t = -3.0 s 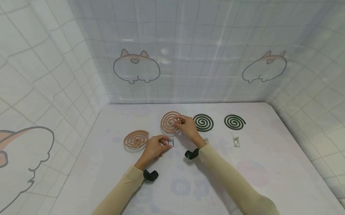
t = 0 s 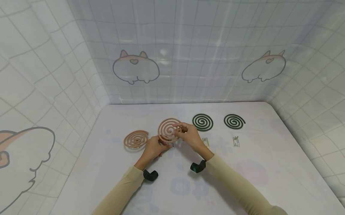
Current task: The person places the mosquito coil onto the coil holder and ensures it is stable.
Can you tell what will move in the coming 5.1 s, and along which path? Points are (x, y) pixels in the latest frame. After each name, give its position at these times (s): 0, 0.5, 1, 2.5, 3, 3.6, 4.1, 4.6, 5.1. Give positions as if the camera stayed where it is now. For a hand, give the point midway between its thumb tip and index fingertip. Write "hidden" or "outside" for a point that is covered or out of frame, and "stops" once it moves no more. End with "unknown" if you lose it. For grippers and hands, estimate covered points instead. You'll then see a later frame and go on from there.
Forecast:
right hand: (168, 129) (168, 131) (169, 133) (167, 137) stops

